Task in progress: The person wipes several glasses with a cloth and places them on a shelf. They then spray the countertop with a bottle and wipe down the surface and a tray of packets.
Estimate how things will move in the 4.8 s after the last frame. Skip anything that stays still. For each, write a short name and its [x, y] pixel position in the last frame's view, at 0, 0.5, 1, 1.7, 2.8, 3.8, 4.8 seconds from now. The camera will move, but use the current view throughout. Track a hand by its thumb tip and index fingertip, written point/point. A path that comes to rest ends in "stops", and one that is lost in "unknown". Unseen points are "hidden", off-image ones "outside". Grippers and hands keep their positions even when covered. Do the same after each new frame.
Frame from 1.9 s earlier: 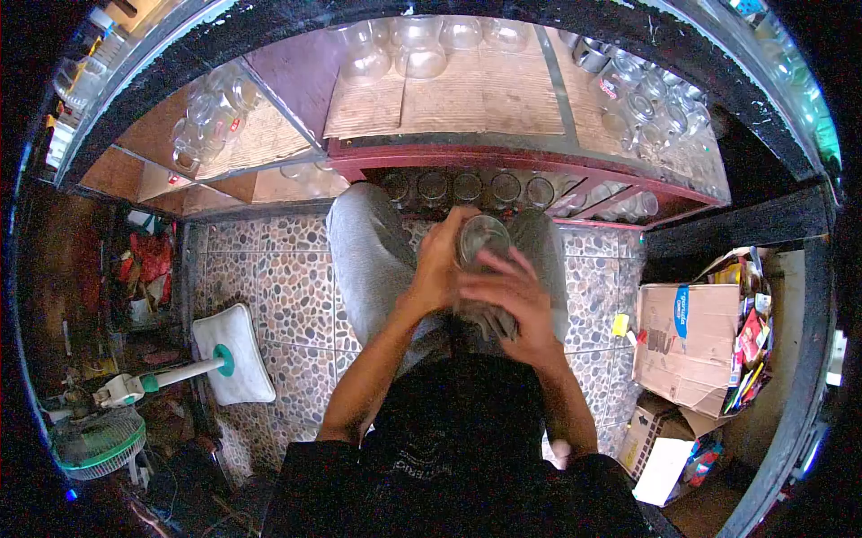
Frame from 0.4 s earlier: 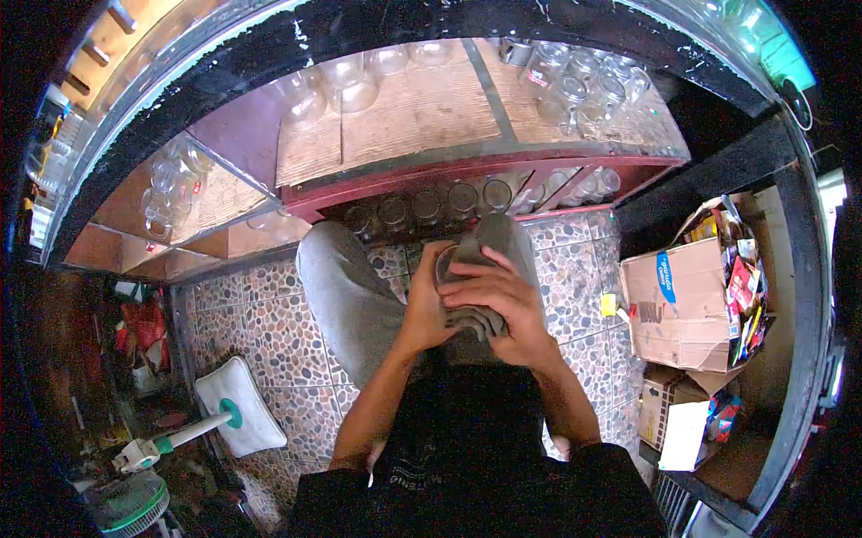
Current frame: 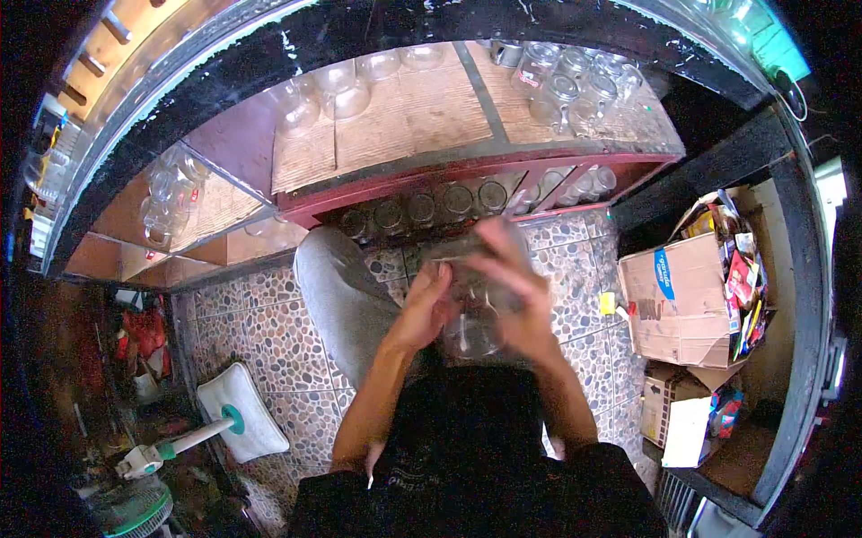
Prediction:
clear flared glass: [465, 309] [451, 291] [460, 310] [438, 276] [455, 312] [457, 278] [459, 307]
grey-brown cloth: [496, 276] [491, 344] [503, 289] [553, 295] [505, 277] [453, 334] [522, 313]
left hand: [442, 268]/[457, 251] [422, 255]/[456, 260] [435, 266]/[462, 262] [405, 246]/[434, 242] [428, 259]/[461, 255] [474, 312]/[456, 259] [438, 280]/[441, 267]
right hand: [494, 291]/[473, 255] [490, 356]/[464, 337] [475, 300]/[484, 249] [521, 302]/[518, 281] [501, 270]/[503, 241] [445, 337]/[433, 308] [496, 324]/[490, 295]

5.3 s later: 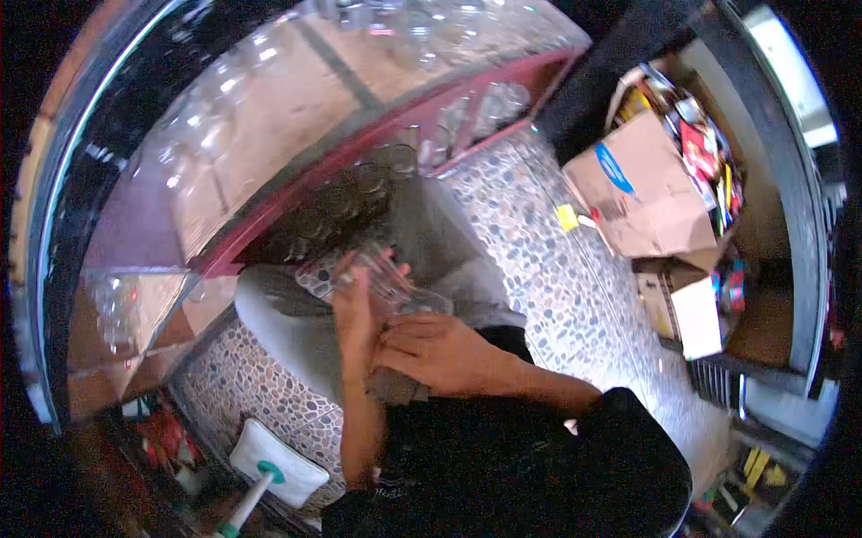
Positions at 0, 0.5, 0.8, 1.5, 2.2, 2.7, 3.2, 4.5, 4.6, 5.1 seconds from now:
clear flared glass: [391, 285] [283, 162] [247, 91] [255, 59] hidden hidden hidden hidden hidden hidden
clear flared glass: hidden hidden hidden hidden hidden hidden hidden [399, 256] [417, 258] [375, 253]
grey-brown cloth: [397, 383] [415, 340] [427, 320] [424, 326] [432, 323] [453, 314] hidden [516, 226] [476, 237] [402, 280]
left hand: [353, 265]/[360, 249] [299, 148]/[250, 126] [273, 86]/[236, 87] [254, 66]/[229, 59] [273, 71]/[208, 82] unknown
right hand: [410, 371]/[382, 357] [424, 340]/[411, 323] [441, 331]/[426, 309] [438, 333]/[422, 315] [447, 335]/[421, 302] [440, 327]/[431, 307] [456, 326]/[447, 296] [517, 226]/[504, 223] [465, 251]/[468, 217] [393, 301]/[372, 271]

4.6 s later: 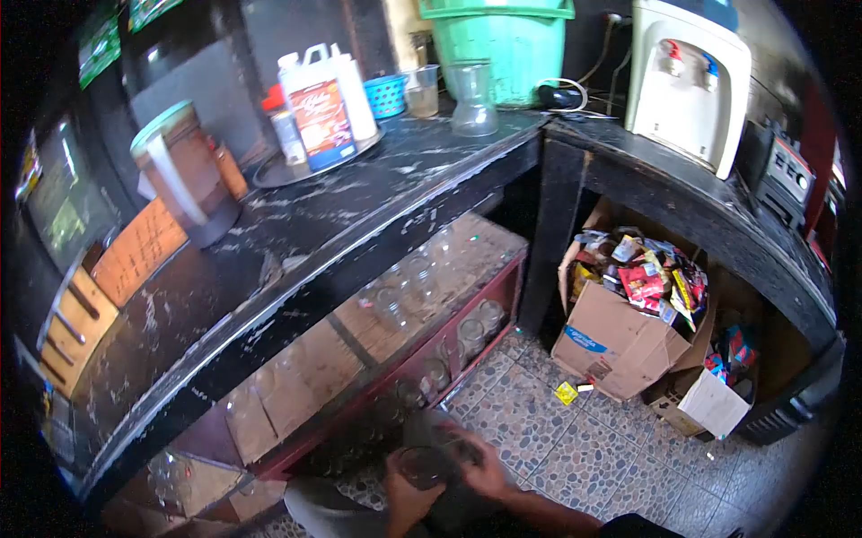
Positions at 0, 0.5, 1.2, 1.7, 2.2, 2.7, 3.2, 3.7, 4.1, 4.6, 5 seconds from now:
clear flared glass: [422, 467] [390, 466] [400, 470] [401, 485] [394, 481] [380, 478] [394, 473] [377, 475] [388, 475] [404, 476] [401, 472]
grey-brown cloth: [458, 447] [402, 481] [380, 476] [395, 468] [416, 517] [395, 510] outside [401, 517] [417, 533] [394, 484] [424, 499]
left hand: [444, 476]/[405, 450] [412, 477]/[379, 453] [409, 471]/[375, 451] [358, 470]/[371, 454] [356, 473]/[379, 461] [358, 475]/[367, 461] [372, 460]/[370, 451] [365, 470]/[370, 456] [376, 463]/[364, 453] [423, 483]/[382, 459] [417, 482]/[382, 458]
right hand: [450, 457]/[451, 434] [398, 493]/[382, 477] [372, 479]/[360, 463] [396, 471]/[390, 455] [410, 530]/[392, 513] [399, 508]/[378, 494] [418, 535]/[393, 527] [406, 512]/[382, 499] [426, 531]/[398, 519] [396, 482]/[375, 467] [416, 500]/[398, 491]

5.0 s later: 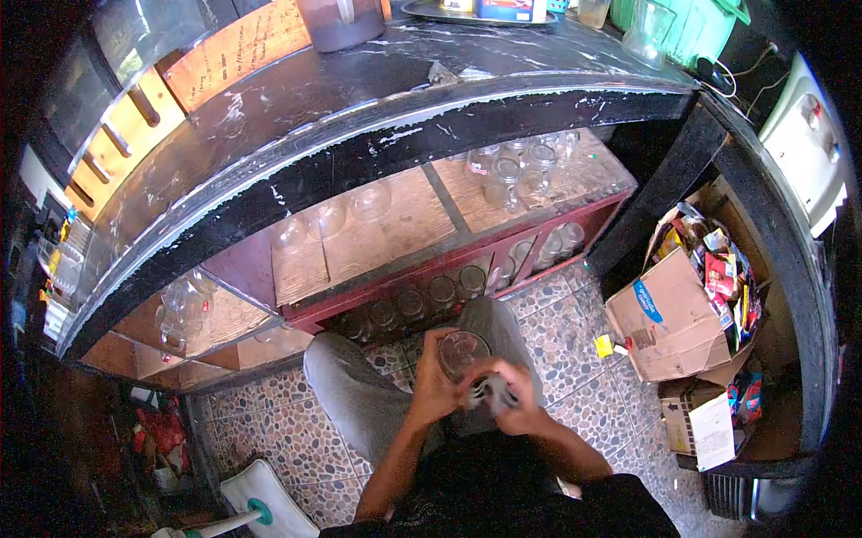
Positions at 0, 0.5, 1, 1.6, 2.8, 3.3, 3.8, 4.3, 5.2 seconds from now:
clear flared glass: [462, 356] [432, 345] [436, 354] [423, 368] [418, 216] [413, 181] [412, 185] hidden hidden
grey-brown cloth: [493, 393] [453, 411] [470, 421] [471, 332] [473, 377] [479, 383] [477, 384] [468, 385] [476, 404]
left hand: [483, 372]/[457, 333] [429, 340]/[431, 329] [433, 336]/[429, 319] [424, 363]/[403, 320] [443, 232]/[402, 187] [437, 164]/[411, 133] [400, 146]/[406, 126] [616, 233]/[615, 222] [667, 38]/outside
right hand: [482, 392]/[469, 375] [452, 413]/[441, 387] [466, 430]/[448, 409] [467, 339]/[468, 336] [477, 364]/[461, 370] [476, 375]/[467, 374] [479, 371]/[464, 373] [470, 380]/[458, 382] [487, 373]/[473, 375]

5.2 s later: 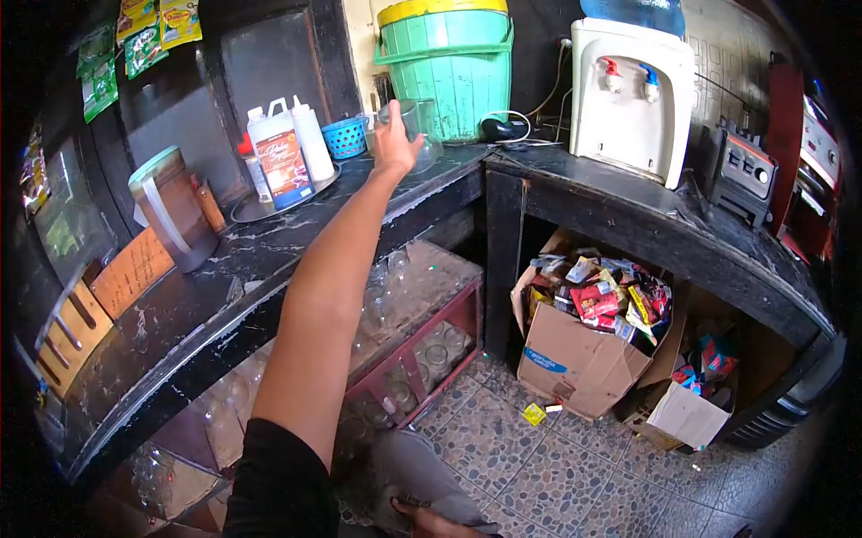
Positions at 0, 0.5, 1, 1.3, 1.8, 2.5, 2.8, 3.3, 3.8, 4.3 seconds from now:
clear flared glass: [416, 134] [437, 141] [339, 437] [352, 464] [344, 471] [348, 473] [347, 478] [347, 483] [339, 476] [364, 499]
grey-brown cloth: [404, 511] [400, 502] [421, 441] [343, 465] [372, 475] [360, 471] [331, 478] [346, 463] [344, 512] [334, 471]
left hand: [421, 138]/[396, 108] [439, 175]/[399, 123] [351, 449]/[316, 418] [359, 471]/[324, 448] [349, 480]/[315, 456] [355, 484]/[327, 459] [358, 488]/[327, 463] [311, 470]/[316, 455] [297, 462]/[327, 460] [313, 472]/[338, 462]
right hand: [400, 484]/[393, 489] [397, 501]/[389, 502] [410, 445]/[410, 440] [344, 467]/[330, 444] [361, 483]/[352, 471] [351, 486]/[342, 474] [327, 476]/[319, 461] [337, 475]/[329, 458] [343, 521]/[324, 502] [341, 489]/[323, 468]

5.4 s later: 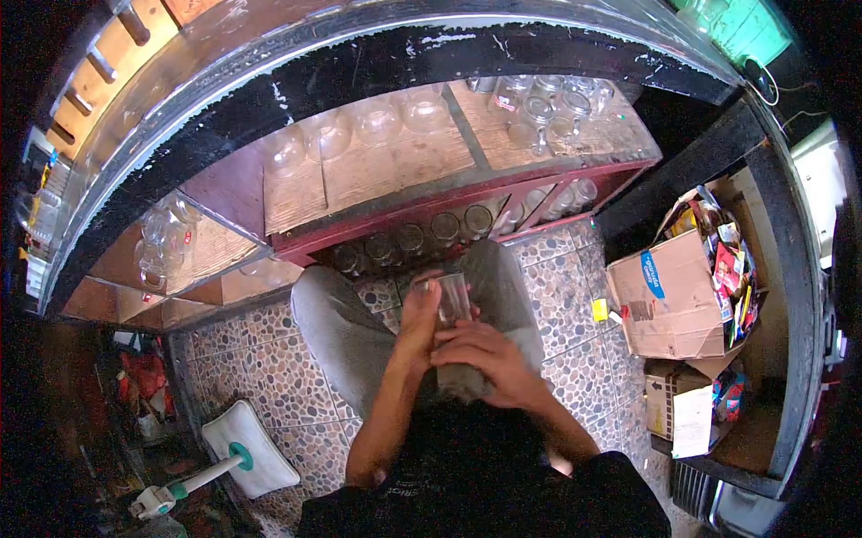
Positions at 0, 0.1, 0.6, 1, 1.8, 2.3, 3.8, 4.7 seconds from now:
clear flared glass: [453, 307] [455, 311] [470, 345] [461, 326] [473, 320] [453, 320] [336, 228] [262, 164]
grey-brown cloth: [462, 381] [464, 386] [534, 326] [498, 376] [515, 359] [496, 377] [479, 327] [488, 330]
left hand: [435, 283]/[449, 276] [437, 282]/[445, 269] [443, 304]/[456, 292] [436, 290]/[446, 273] [496, 346]/[464, 287] [459, 305]/[446, 281] [367, 240]/[306, 195] [280, 157]/[229, 164]
right hand: [463, 382]/[443, 355] [464, 389]/[446, 359] [513, 330]/[515, 303] [488, 390]/[471, 366] [510, 372]/[494, 342] [491, 400]/[476, 355] [474, 319]/[465, 312] [474, 324]/[468, 314]

